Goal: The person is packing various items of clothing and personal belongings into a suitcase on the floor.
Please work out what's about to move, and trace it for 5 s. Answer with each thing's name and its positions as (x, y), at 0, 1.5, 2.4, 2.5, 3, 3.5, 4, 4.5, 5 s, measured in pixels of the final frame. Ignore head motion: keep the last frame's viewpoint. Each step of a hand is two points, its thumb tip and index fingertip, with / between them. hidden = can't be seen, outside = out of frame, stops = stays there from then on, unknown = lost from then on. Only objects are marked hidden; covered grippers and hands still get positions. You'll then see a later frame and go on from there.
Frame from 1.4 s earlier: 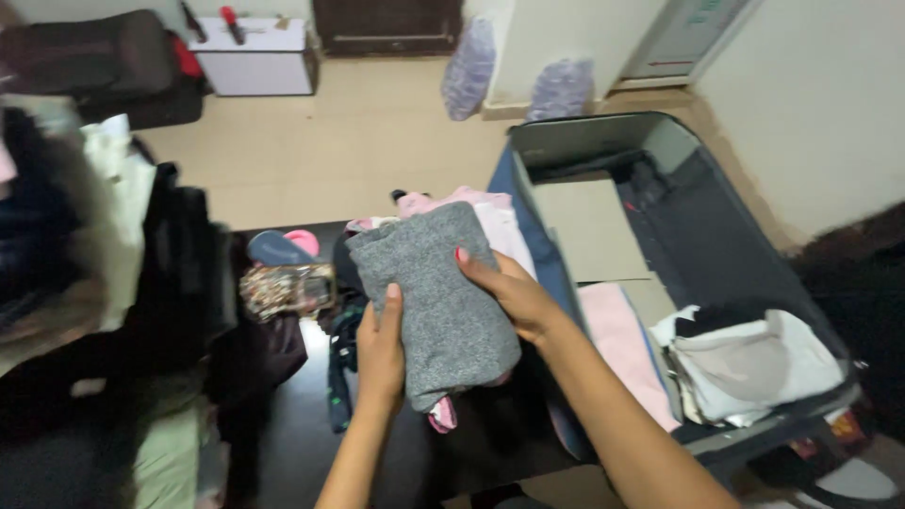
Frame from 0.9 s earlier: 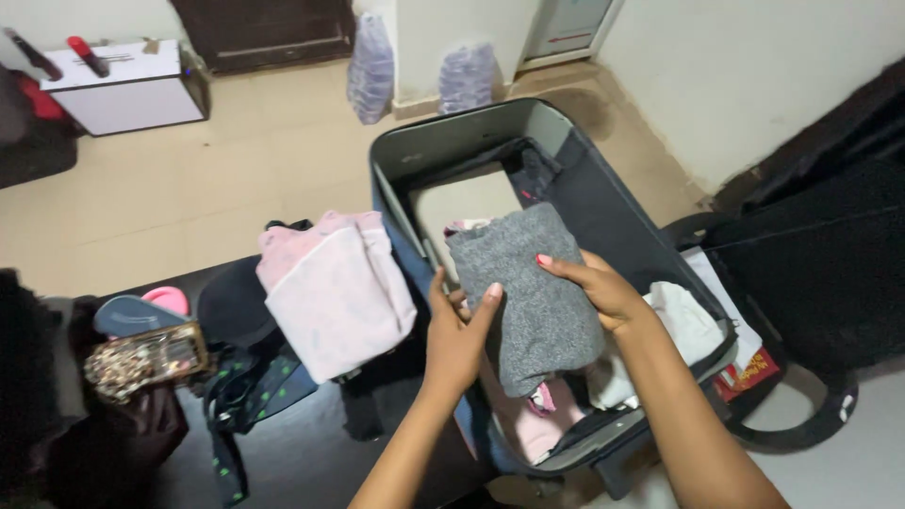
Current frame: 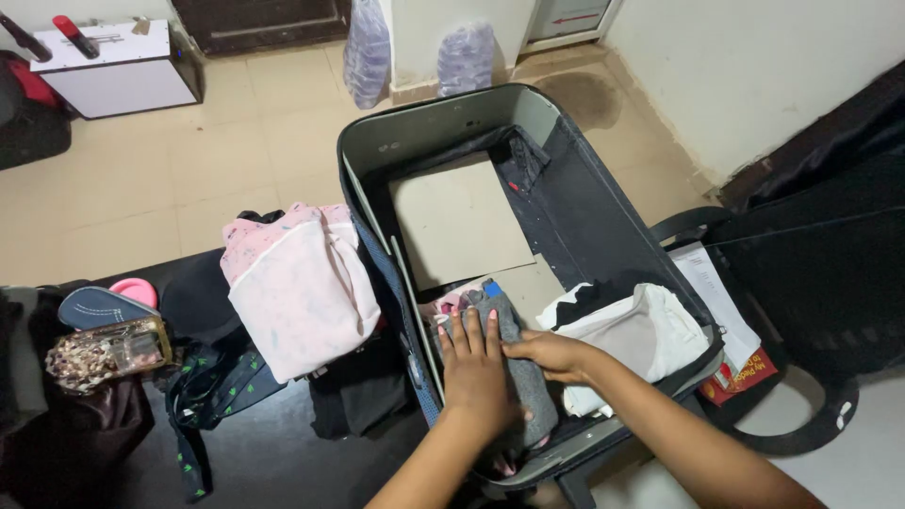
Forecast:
folded clothes bundle with gray knit top: (506, 375) (485, 377) stops
folded black garment: hidden hidden outside outside outside outside outside outside (7, 451)
left hand: (529, 412)/(490, 313) (428, 324)/(429, 315) outside outside outside outside outside outside outside
right hand: (504, 345)/(494, 345) (449, 319)/(448, 316) outside outside outside outside outside outside outside/(7, 393)

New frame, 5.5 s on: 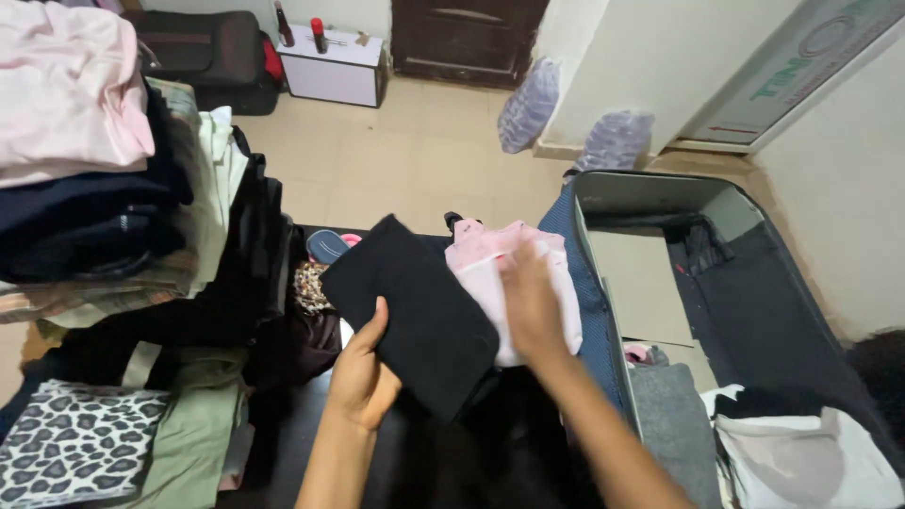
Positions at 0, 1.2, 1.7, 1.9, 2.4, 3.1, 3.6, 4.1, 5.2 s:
folded black garment: (413, 314) (410, 314) (407, 319) (423, 308) (490, 261) (473, 303) (393, 377) (382, 414) (382, 414)
leopard print garment: (82, 444) (82, 444) (82, 444) (82, 444) (82, 444) (82, 444) (82, 444) (82, 444) (137, 410)
left hand: (381, 303)/(414, 296) (392, 311)/(409, 296) (377, 302)/(406, 290) (375, 291)/(407, 278) (429, 250)/(383, 215) (406, 262)/(433, 268) (353, 364)/(352, 373) (320, 356)/(312, 349) (22, 429)/outside
right hand: (507, 263)/(512, 243) (449, 267)/(429, 226) (453, 288)/(450, 229) (472, 247)/(507, 206) (486, 259)/(481, 250) (490, 286)/(475, 274) (411, 374)/(431, 335) (336, 366)/(346, 335) (62, 444)/(95, 418)

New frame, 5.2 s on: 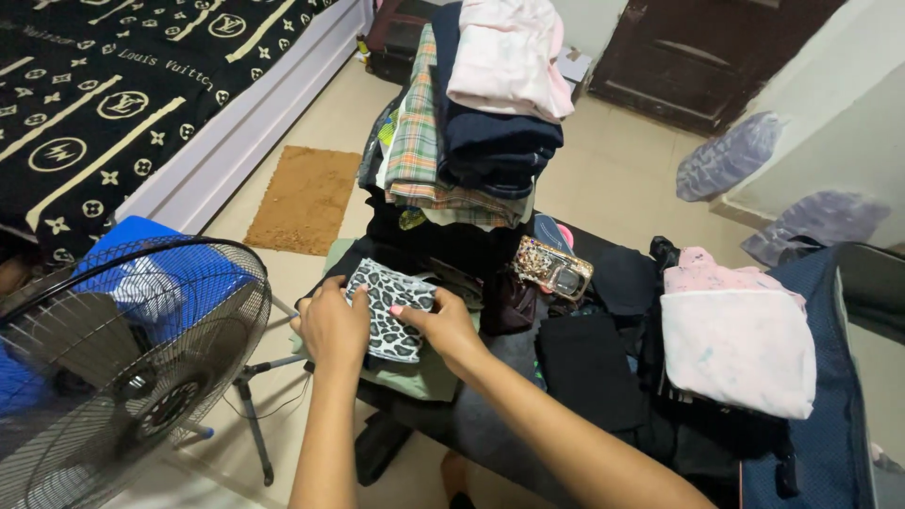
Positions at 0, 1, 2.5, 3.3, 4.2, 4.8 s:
leopard print garment: (389, 308) (642, 362) (622, 353) (622, 353) hidden hidden
folded black garment: (353, 269) (353, 269) (367, 313) (537, 349) (606, 365) (606, 365)
left hand: (364, 290)/(337, 280) (622, 348)/(623, 325) (350, 282)/(322, 277) (504, 294)/(496, 316) (541, 298)/(522, 295) (385, 301)/(381, 295)
right hand: (393, 311)/(403, 302) (674, 365)/(655, 352) (411, 292)/(408, 301) (566, 307)/(545, 292) (576, 300)/(571, 295) (419, 305)/(419, 291)

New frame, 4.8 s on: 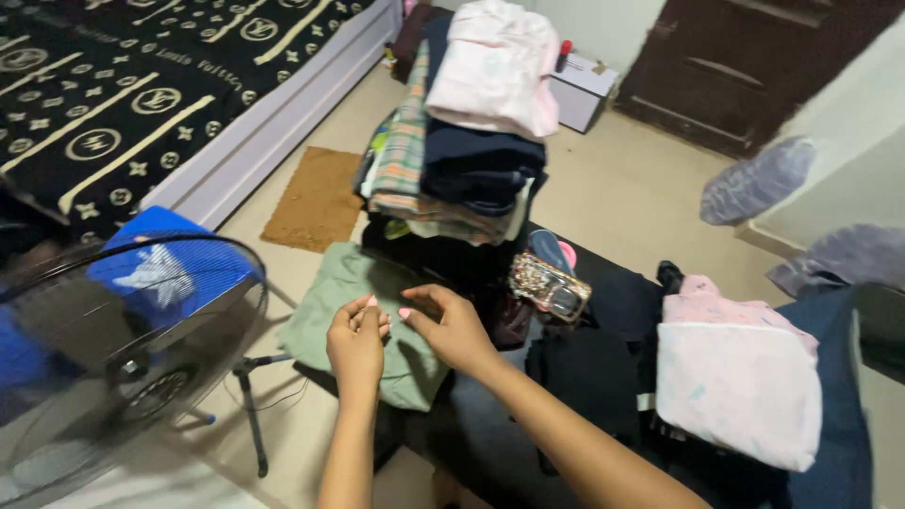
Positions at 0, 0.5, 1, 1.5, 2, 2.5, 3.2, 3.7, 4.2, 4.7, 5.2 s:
folded olive green shorts: (365, 322) (365, 322) (373, 309) (375, 308) (420, 381) (483, 375) (744, 424) outside outside outside outside
left hand: (373, 305)/(371, 298) (326, 338)/(334, 340) (338, 336)/(333, 334) (371, 331)/(375, 312) (401, 368)/(406, 339) (455, 365)/(472, 344) (652, 354)/(671, 347) outside outside (811, 405)/(771, 367) (862, 462)/(808, 384)
right hand: (403, 312)/(405, 297) (360, 406)/(358, 314) (388, 367)/(367, 314) (386, 381)/(381, 329) (412, 252)/(361, 272) (519, 279)/(518, 281) (799, 376)/(780, 341) outside outside outside outside

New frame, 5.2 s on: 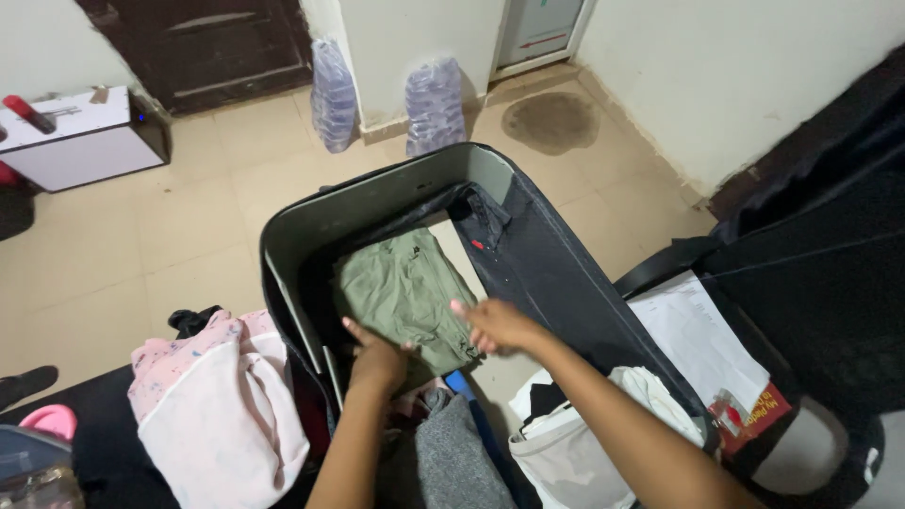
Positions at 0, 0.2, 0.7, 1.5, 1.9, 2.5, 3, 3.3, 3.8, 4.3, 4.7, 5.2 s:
folded clothes bundle with gray knit top: (455, 455) (455, 455) (454, 461) (455, 467) (468, 456) (451, 336) (443, 301) (436, 303) (419, 273) (415, 283) (423, 288) (424, 327)
folded olive green shorts: (407, 300) (407, 300) (407, 300) (407, 300) (407, 300) (407, 300) (407, 300) (407, 300) (385, 290) (367, 282) (355, 276) (343, 302)
left hand: (409, 346)/(336, 323) (424, 367)/(354, 343) (432, 381)/(389, 348) (450, 499)/(410, 372) (478, 468)/(438, 342) (467, 289)/(430, 184) (439, 232)/(401, 192) (379, 275)/(364, 305) (365, 250)/(371, 271) (351, 289)/(375, 325) (368, 290)/(370, 327) (352, 310)/(393, 314)
right hand: (452, 306)/(472, 332) (451, 369)/(472, 387) (463, 398)/(453, 414) (459, 471)/(453, 465) (487, 451)/(466, 431) (475, 287)/(468, 289) (449, 257)/(442, 264) (454, 266)/(443, 268) (442, 243)/(427, 253) (440, 234)/(447, 252) (443, 237)/(443, 251) (448, 276)/(442, 285)

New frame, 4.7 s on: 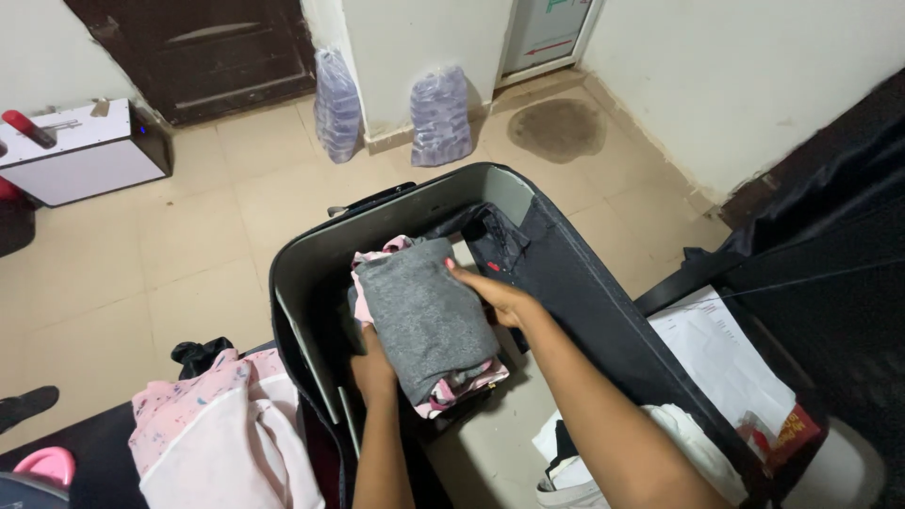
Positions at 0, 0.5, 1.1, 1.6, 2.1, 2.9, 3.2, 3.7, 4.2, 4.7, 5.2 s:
folded clothes bundle with gray knit top: (427, 320) (433, 371) (459, 483) (449, 503) (444, 495) outside outside outside outside hidden hidden
folded olive green shorts: (353, 311) (342, 351) hidden hidden hidden hidden hidden hidden hidden hidden hidden
left hand: (367, 322)/(370, 358) (352, 356)/(396, 353) (385, 482)/(427, 455) unknown
right hand: (449, 267)/(447, 278) (458, 315)/(449, 319) (473, 442)/(461, 461) (477, 468)/(497, 468) (488, 492)/(503, 436) (478, 502)/(477, 447) outside/(377, 506) outside outside outside outside

